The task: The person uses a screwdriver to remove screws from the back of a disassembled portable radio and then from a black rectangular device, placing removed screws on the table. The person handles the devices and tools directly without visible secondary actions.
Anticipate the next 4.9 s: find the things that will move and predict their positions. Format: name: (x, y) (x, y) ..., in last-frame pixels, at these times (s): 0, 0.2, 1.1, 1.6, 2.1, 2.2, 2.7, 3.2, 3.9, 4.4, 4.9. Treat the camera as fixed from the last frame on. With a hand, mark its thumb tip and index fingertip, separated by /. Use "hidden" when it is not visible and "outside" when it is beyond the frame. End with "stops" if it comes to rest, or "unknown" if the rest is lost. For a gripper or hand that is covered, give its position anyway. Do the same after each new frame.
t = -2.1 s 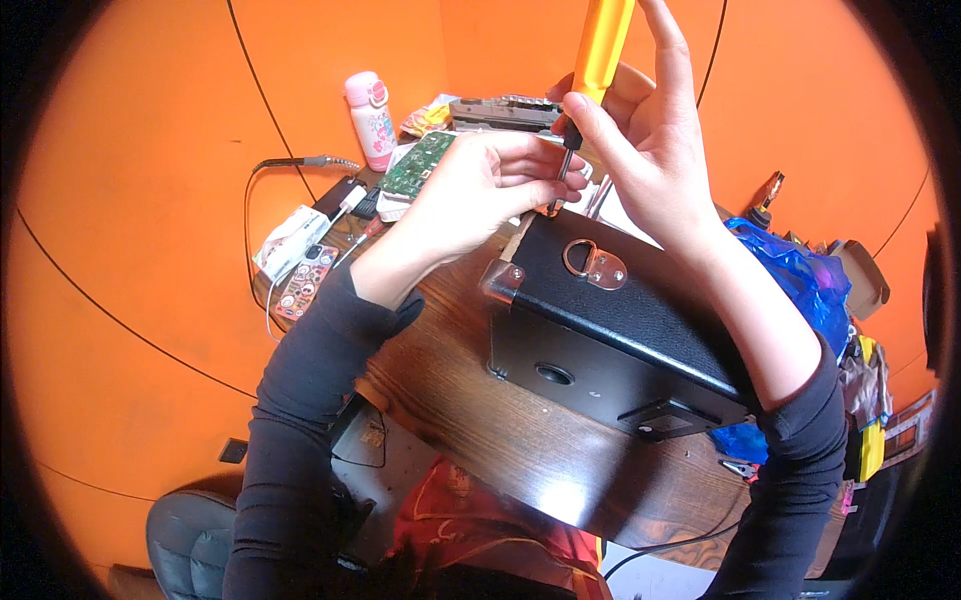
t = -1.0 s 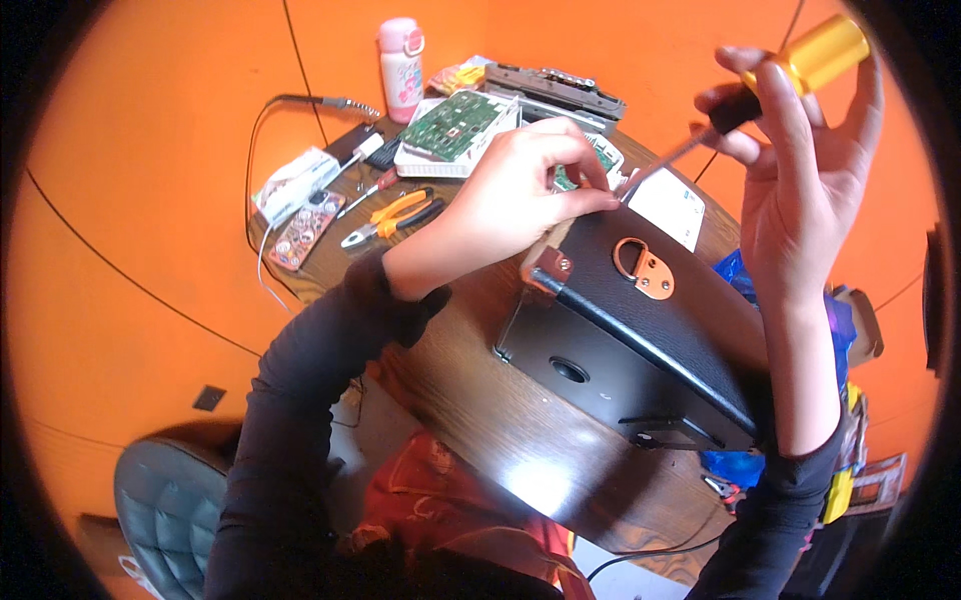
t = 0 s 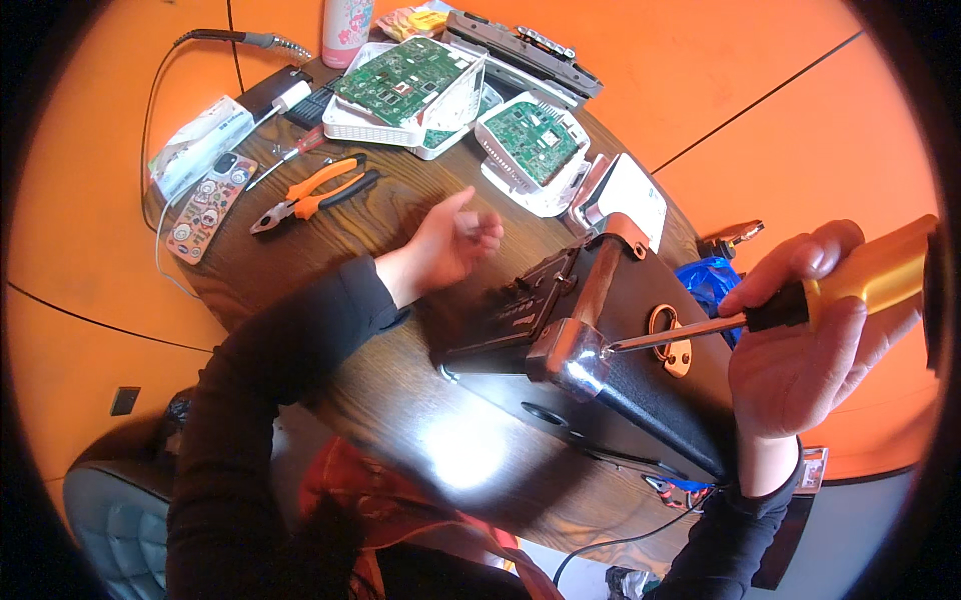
yellow-handled screwdriver: (796, 304) (785, 297) (784, 312) (791, 371) (799, 329) (798, 338) (800, 347) (774, 272) (766, 229) (774, 240) (778, 241)
small silver screw: (607, 349) (607, 349) (604, 350) (605, 352) (609, 349) (609, 350) (609, 351) (602, 345) (580, 321) (584, 322) (559, 269)
left hand: (467, 186)/(491, 218) (478, 193)/(502, 234) (476, 191)/(500, 234) (479, 193)/(500, 236) (481, 191)/(505, 238) (481, 192)/(505, 238) (477, 193)/(502, 233) (481, 172)/(504, 206) (634, 286)/(617, 277) (631, 283)/(601, 269) (569, 297)/(556, 275)
right hand: (866, 312)/(884, 206) (857, 294)/(864, 195) (885, 386)/(903, 234) (878, 430)/(911, 282) (883, 368)/(906, 258) (862, 416)/(901, 275) (880, 451)/(884, 259) (845, 283)/(912, 184) unknown

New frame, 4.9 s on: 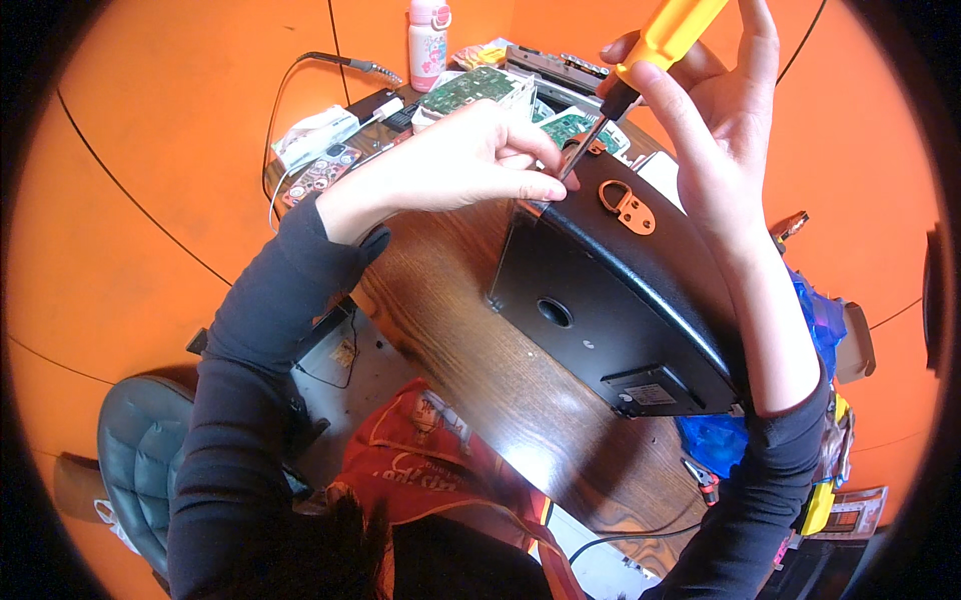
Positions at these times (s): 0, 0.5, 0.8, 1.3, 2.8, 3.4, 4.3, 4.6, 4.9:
yellow-handled screwdriver: (631, 81) (707, 56) (890, 201) (856, 309) outside (783, 475) (849, 335) (838, 346) (847, 330)
left hand: (554, 189)/(550, 184) (466, 145)/(458, 178) (496, 354)/(479, 377) (511, 440)/(495, 477) (542, 478)/(507, 497) (603, 494)/(559, 502) (597, 483)/(552, 501) stops
right hand: (639, 70)/outside (738, 40)/(804, 13) unknown

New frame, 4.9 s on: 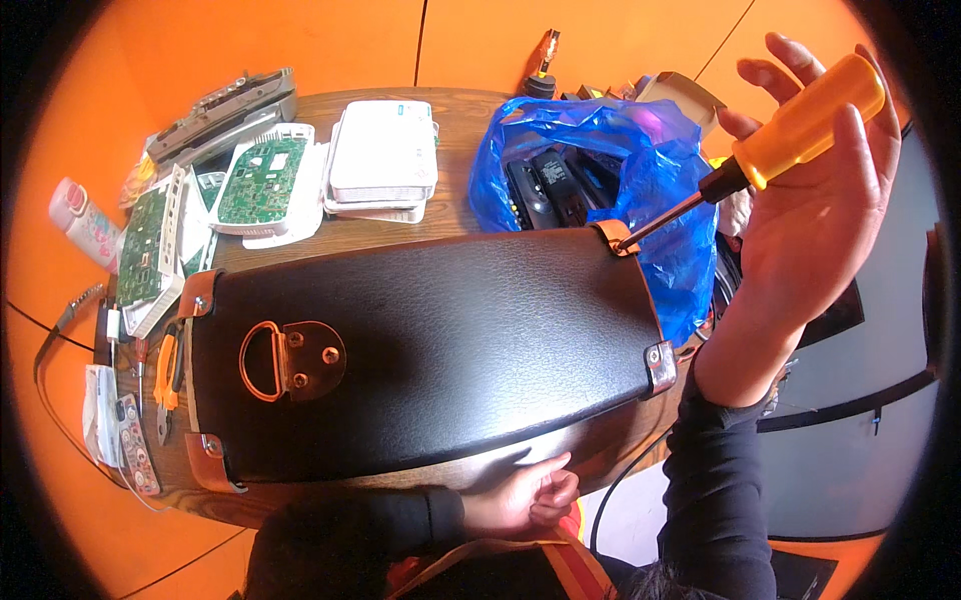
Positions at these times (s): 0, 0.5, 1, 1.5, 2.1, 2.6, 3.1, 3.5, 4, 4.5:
yellow-handled screwdriver: (739, 174) (734, 156) (740, 168) (739, 161) (740, 159) (756, 181) (739, 150) (751, 172) (754, 180) (750, 169)
right hand: (848, 130)/(850, 70) (808, 86)/(809, 40) (836, 118)/(824, 42) (829, 128)/(836, 55) (815, 140)/(837, 57) (843, 155)/(857, 78) (803, 126)/(812, 46) (824, 143)/(842, 51) (810, 143)/(858, 62) (801, 139)/(853, 57)

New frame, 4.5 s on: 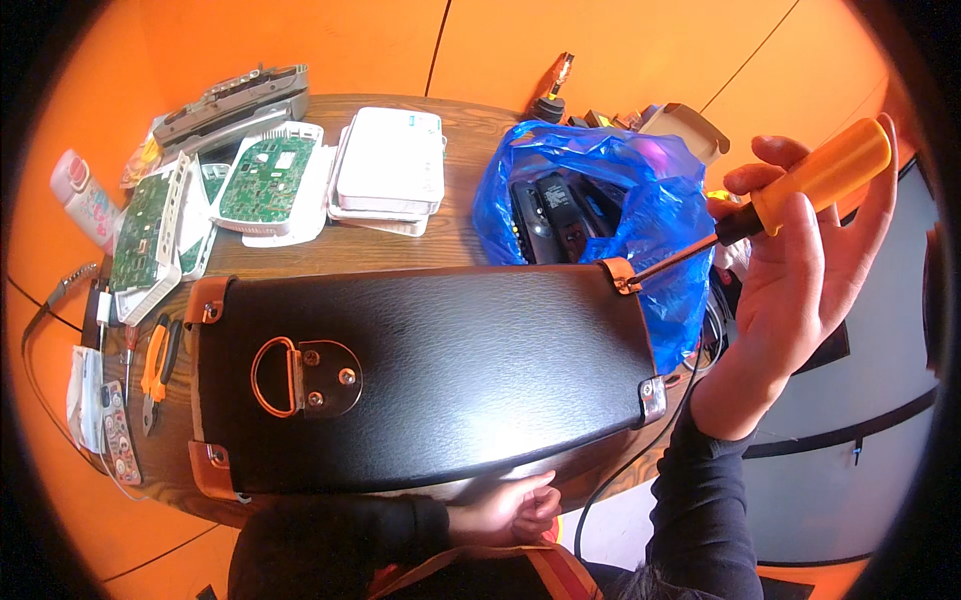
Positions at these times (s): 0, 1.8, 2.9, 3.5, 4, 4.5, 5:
yellow-handled screwdriver: (752, 219) (732, 338) (711, 417) (493, 443) (501, 428) (516, 493) (505, 477)
left hand: (552, 471)/(534, 513) (565, 509)/(534, 521) (458, 427)/(429, 439) (387, 507)/(405, 533) (405, 483)/(439, 461) (427, 469)/(451, 466) (199, 325)/(199, 339)
right hand: (804, 197)/(865, 120) (779, 328)/(754, 312) (760, 395)/(730, 372) (475, 439)/(450, 415) (490, 428)/(470, 423) (489, 495)/(454, 504) (484, 489)/(456, 486)

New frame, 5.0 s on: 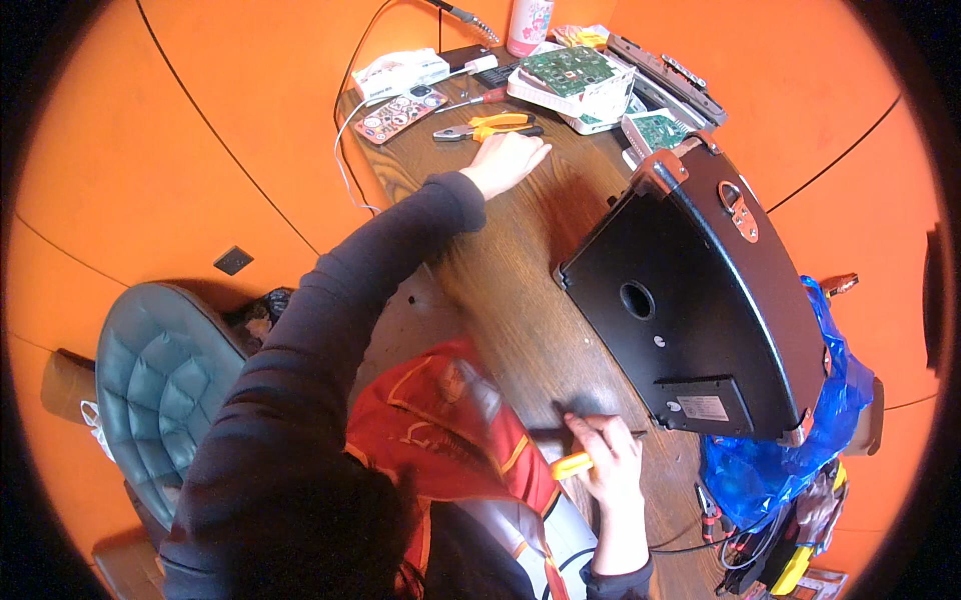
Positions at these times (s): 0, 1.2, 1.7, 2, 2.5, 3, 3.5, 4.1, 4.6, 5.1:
yellow-handled screwdriver: (601, 453) (587, 453) (585, 454) (585, 455) (583, 455) (585, 455) (583, 458) (746, 541) (825, 518) (868, 452)
small silver screw: (802, 403) (802, 403) (802, 403) (802, 403) (802, 403) (802, 403) (802, 403) (802, 403) (802, 403) (779, 428)
left hand: (547, 150)/(529, 157) (539, 145)/(531, 141) (535, 147)/(526, 143) (516, 136)/(522, 126) (491, 168)/(511, 161) (515, 185)/(526, 168) (516, 182)/(521, 156) (533, 199)/(550, 157) (697, 428)/(775, 418) (704, 421)/(766, 416)
right hand: (573, 446)/(571, 419) (556, 452)/(552, 426) (555, 453)/(552, 427) (556, 455)/(553, 427) (557, 453)/(552, 426) (554, 456)/(553, 423) (555, 456)/(552, 429) (740, 570)/(818, 517) unknown

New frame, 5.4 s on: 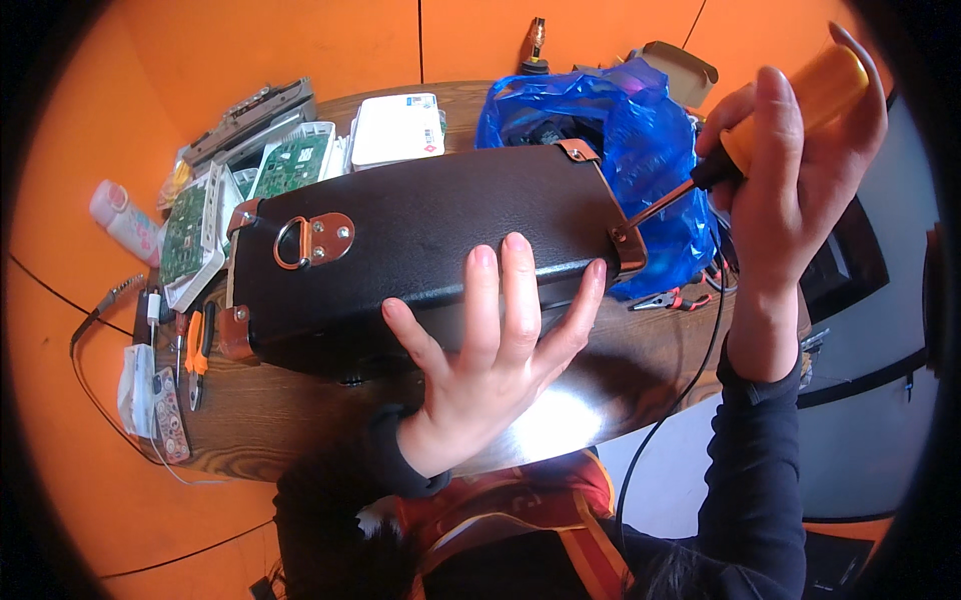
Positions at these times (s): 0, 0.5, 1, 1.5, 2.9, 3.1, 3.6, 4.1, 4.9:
yellow-handled screwdriver: (727, 159) (711, 170) (711, 132) (755, 141) (686, 109) (672, 108) (684, 111) (737, 131) (808, 285)
small silver screw: (620, 234) (615, 230) (626, 229) (660, 208) (574, 185) (570, 181) (564, 181) (560, 180) hidden
left hand: (546, 319)/(585, 267) (532, 306)/(584, 260) (555, 311)/(592, 262) (576, 307)/(610, 249) (611, 181)/(600, 148) (619, 186)/(608, 156) (612, 195)/(611, 160) (593, 208)/(579, 196) (241, 355)/(231, 353)

